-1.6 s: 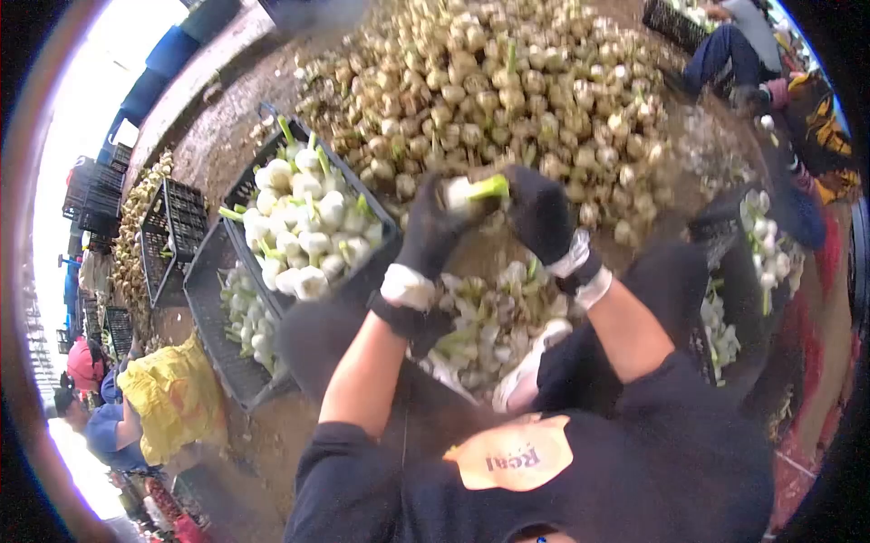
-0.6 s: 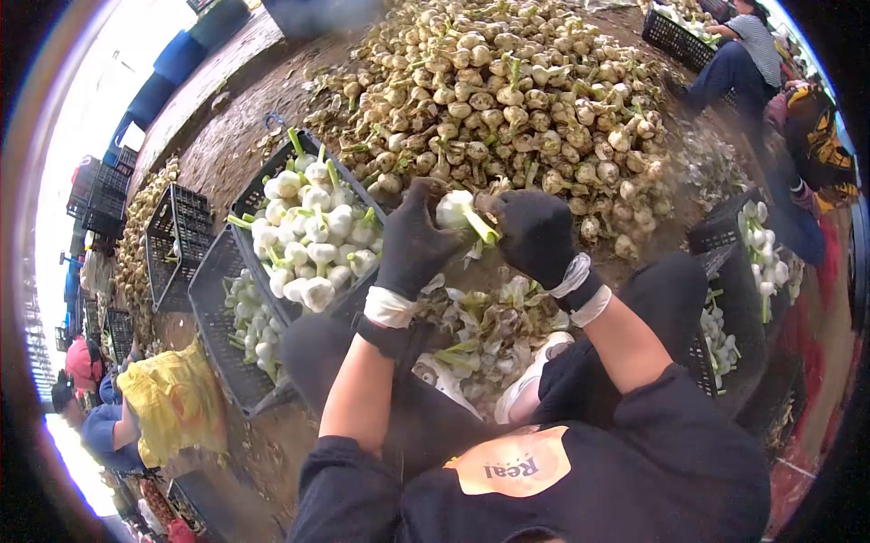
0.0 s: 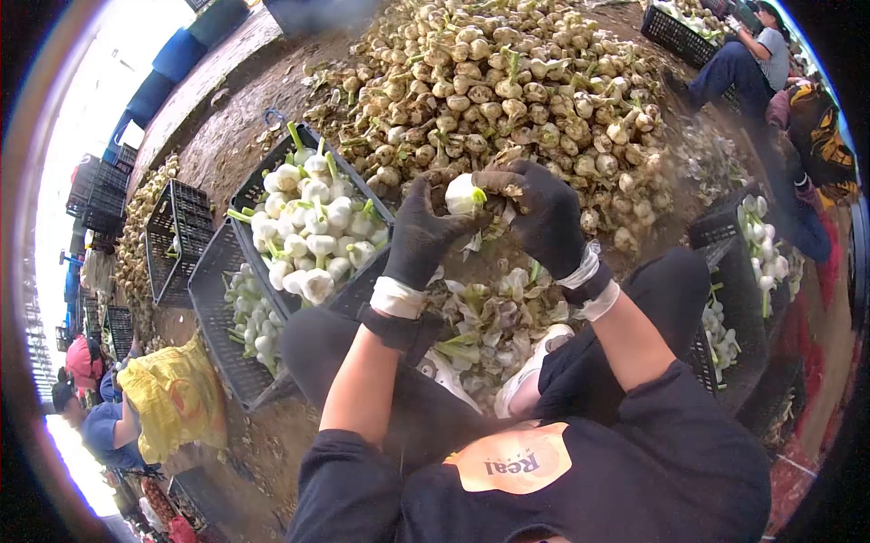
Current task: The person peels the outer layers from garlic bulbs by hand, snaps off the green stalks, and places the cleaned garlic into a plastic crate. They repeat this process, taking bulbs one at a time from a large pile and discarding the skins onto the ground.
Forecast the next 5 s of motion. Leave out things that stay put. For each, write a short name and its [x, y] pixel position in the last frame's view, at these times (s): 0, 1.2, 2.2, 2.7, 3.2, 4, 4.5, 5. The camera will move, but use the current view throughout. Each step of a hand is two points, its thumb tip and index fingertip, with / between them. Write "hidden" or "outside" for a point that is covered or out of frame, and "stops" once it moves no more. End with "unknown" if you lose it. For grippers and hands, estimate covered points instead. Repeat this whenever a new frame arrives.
garlic bulb with green stalk: [464, 195] [472, 192] [481, 196] [461, 185] [462, 184] [464, 189] [463, 198] [398, 189]
left hand: [474, 213]/[449, 181] [466, 215]/[452, 165] [468, 208]/[461, 174] [467, 201]/[450, 173] [448, 175]/[445, 172] [451, 190]/[448, 175] [455, 206]/[448, 185] [369, 182]/[370, 175]
right hand: [494, 194]/[481, 173] [507, 188]/[497, 178] [500, 195]/[517, 193] [496, 191]/[505, 188] [491, 195]/[495, 191] [483, 191]/[480, 180] [479, 199]/[478, 188] [473, 292]/[459, 287]

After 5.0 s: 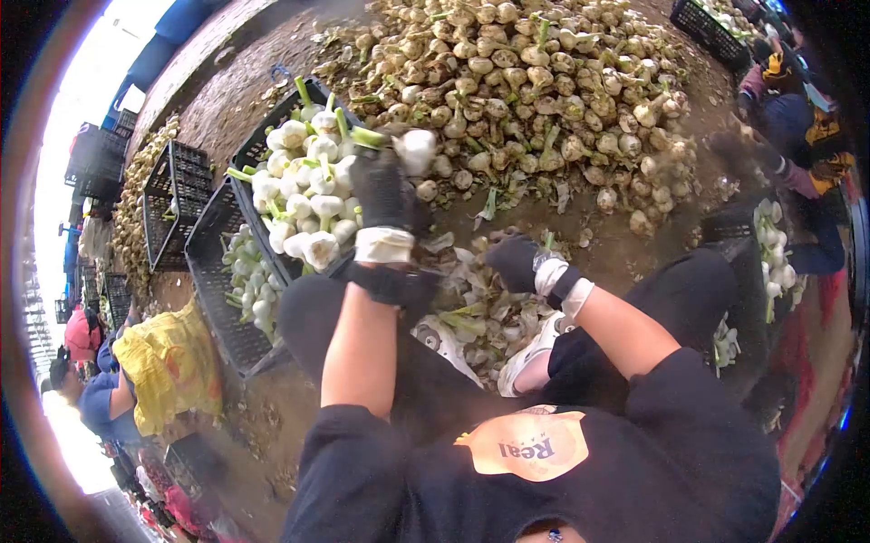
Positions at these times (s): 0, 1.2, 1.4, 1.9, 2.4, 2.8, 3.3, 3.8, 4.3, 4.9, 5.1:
garlic bulb with green stalk: [413, 151] [369, 195] stops
large garlic bulb with long stalk: hidden [487, 135] [501, 138] [516, 149] [511, 158] [501, 153] [500, 173] [504, 182] [502, 175] [508, 180] [511, 180]
left hand: [386, 141]/[386, 134] [489, 135]/[484, 115] [511, 155]/[487, 105] [525, 172]/[503, 116] [492, 151]/[511, 140] [514, 164]/[492, 140] [515, 198]/[502, 147] [511, 205]/[501, 161] [518, 197]/[484, 154] [501, 165]/[497, 143] [503, 180]/[503, 161]
right hand: [487, 265]/[472, 258] [517, 132]/[512, 116] [508, 138]/[504, 130] [541, 149]/[528, 138] [535, 148]/[533, 136] [532, 155]/[537, 143] [534, 164]/[527, 150] [541, 186]/[534, 157] [536, 177]/[535, 160] [535, 180]/[537, 169] [528, 184]/[532, 170]

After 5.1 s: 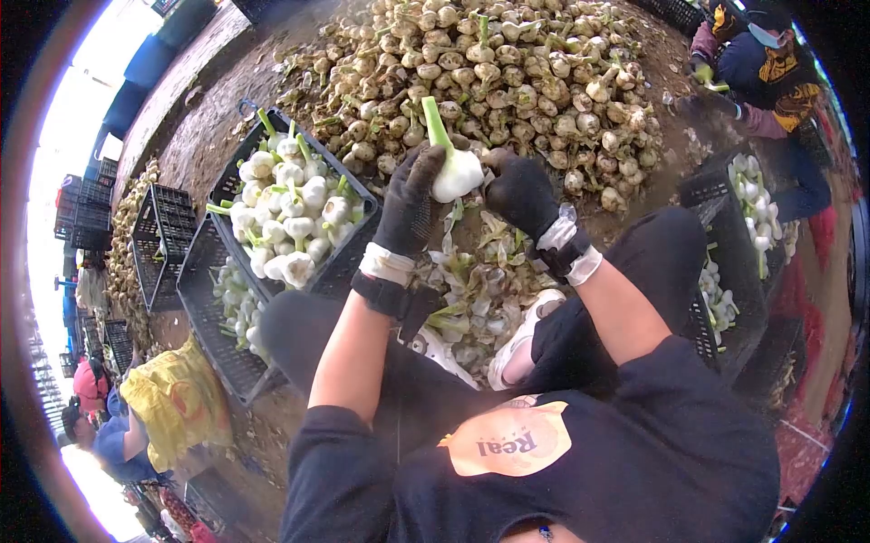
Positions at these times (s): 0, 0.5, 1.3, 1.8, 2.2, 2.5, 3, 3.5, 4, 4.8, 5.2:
large garlic bulb with long stalk: [455, 172] [426, 166] [431, 157] [352, 171] [330, 200] [317, 219] stops
small garlic bulb with green stalk: hidden hidden hidden hidden hidden hidden [442, 157] [453, 166] [425, 146] [462, 173] [462, 163]
left hand: [445, 174]/[445, 156] [418, 146]/[423, 125] [417, 146]/[428, 138] [339, 161]/[335, 157] [329, 170]/[296, 149] [399, 185]/[382, 159] [458, 175]/[430, 137] [463, 170]/[440, 147] [436, 162]/[421, 130] [469, 187]/[457, 151] [464, 180]/[461, 139]
right hand: [476, 175]/[478, 160] [460, 241]/[455, 231] [461, 166]/[459, 166] [459, 184]/[444, 173] [493, 190]/[493, 185] [480, 172]/[485, 163] [459, 144]/[454, 146] [462, 152]/[467, 136] [506, 119]/[502, 105] [492, 167]/[481, 157] [481, 152]/[476, 141]

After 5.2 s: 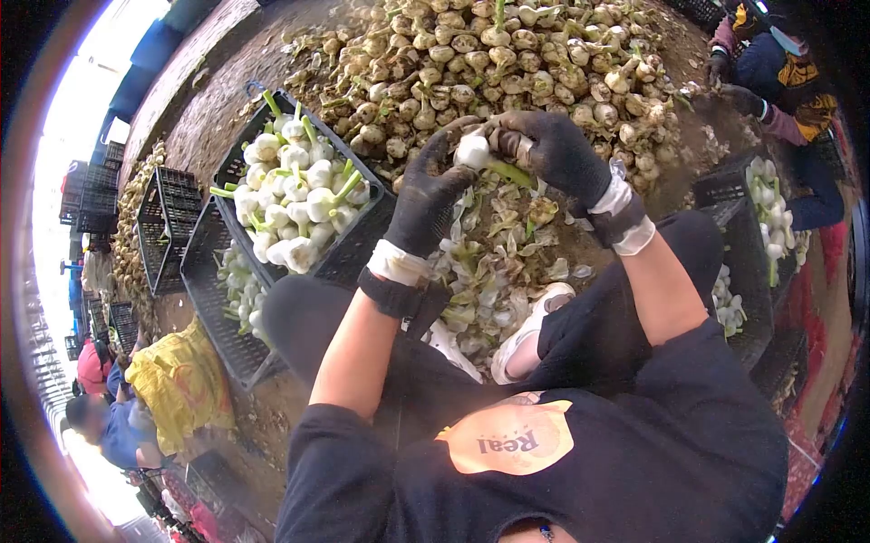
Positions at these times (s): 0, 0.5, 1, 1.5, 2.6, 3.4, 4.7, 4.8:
small garlic bulb with green stalk: [473, 152] [443, 143] [442, 144] [442, 142] [467, 141] [463, 141] [464, 145] [477, 147]
left hand: [475, 171]/[472, 126] [447, 149]/[447, 116] [440, 148]/[440, 121] [420, 146]/[433, 129] [463, 154]/[456, 124] [472, 159]/[451, 129] [460, 155]/[451, 136] [463, 154]/[456, 139]
right hand: [494, 141]/[489, 129] [490, 132]/[494, 131] [488, 135]/[468, 146] [461, 148]/[466, 116] [486, 124]/[484, 119] [476, 127]/[474, 113] [474, 133]/[472, 126] [488, 117]/[478, 120]

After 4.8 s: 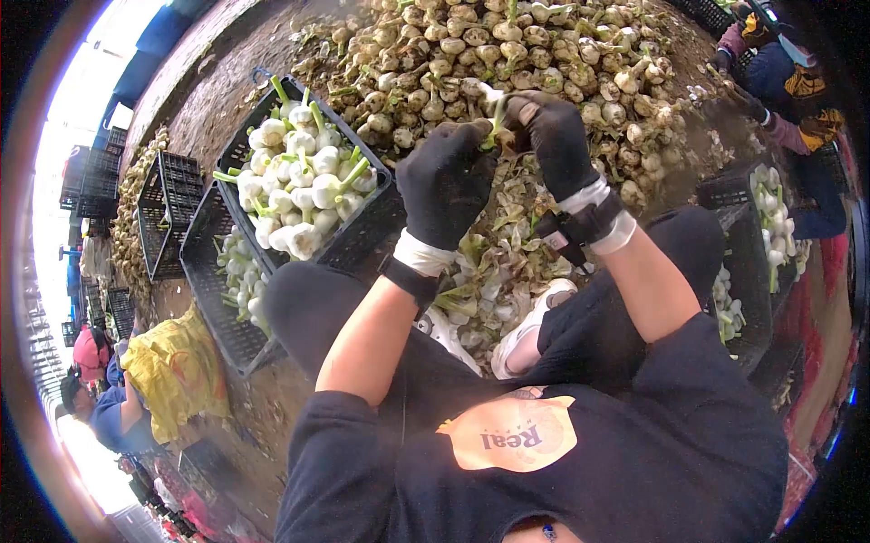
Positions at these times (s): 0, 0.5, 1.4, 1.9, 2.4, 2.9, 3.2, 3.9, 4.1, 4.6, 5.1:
small garlic bulb with green stalk: [491, 137] [454, 125] [465, 127] [467, 148] [475, 144] [478, 152] [484, 151] [475, 125] [481, 123] [456, 141] [446, 140]
left hand: [477, 143]/[471, 128] [404, 122]/[396, 106] [437, 136]/[441, 122] [455, 149]/[449, 131] [464, 150]/[460, 136] [453, 130]/[463, 127] [472, 145]/[461, 129] [450, 148]/[451, 120] [447, 139]/[444, 116] [425, 137]/[422, 111] [426, 140]/[421, 108]
right hand: [503, 108]/[493, 111] [484, 160]/[470, 142] [474, 138]/[461, 100] [485, 139]/[477, 125] [491, 135]/[479, 119] [498, 104]/[484, 110] [484, 127]/[482, 111] [492, 95]/[490, 87] [492, 102]/[491, 98] [472, 135]/[461, 112] [458, 141]/[454, 129]

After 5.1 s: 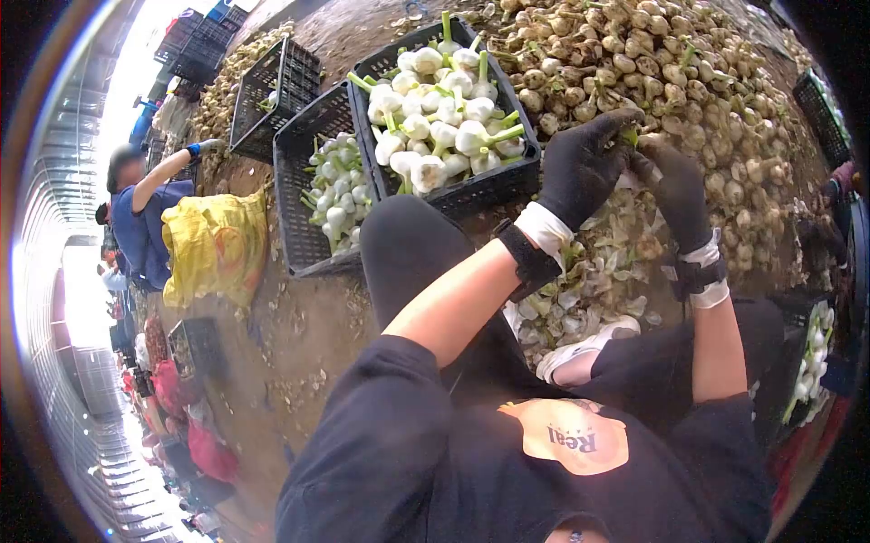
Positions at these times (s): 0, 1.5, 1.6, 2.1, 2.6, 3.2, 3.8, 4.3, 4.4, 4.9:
garlic bulb with brown skin: hidden [631, 214] [623, 172] [634, 160] [629, 148] [608, 153] [597, 134] [599, 131] [582, 138] [520, 127]
left hand: [618, 144]/[627, 115] [600, 182]/[601, 143] [608, 193]/[611, 153] [641, 192]/[632, 121] [599, 104]/[646, 142] [631, 170]/[616, 117] [600, 149]/[599, 102] [606, 147]/[601, 102] [578, 140]/[571, 106] [514, 110]/[514, 79]
right hand: [631, 158]/[629, 145] [650, 201]/[649, 199] [648, 178]/[646, 173] [648, 155]/[641, 152] [650, 149]/[648, 134] [636, 158]/[632, 150] [616, 230]/[615, 226] [659, 172]/[633, 147] [695, 140]/[661, 119] [605, 254]/[600, 239]

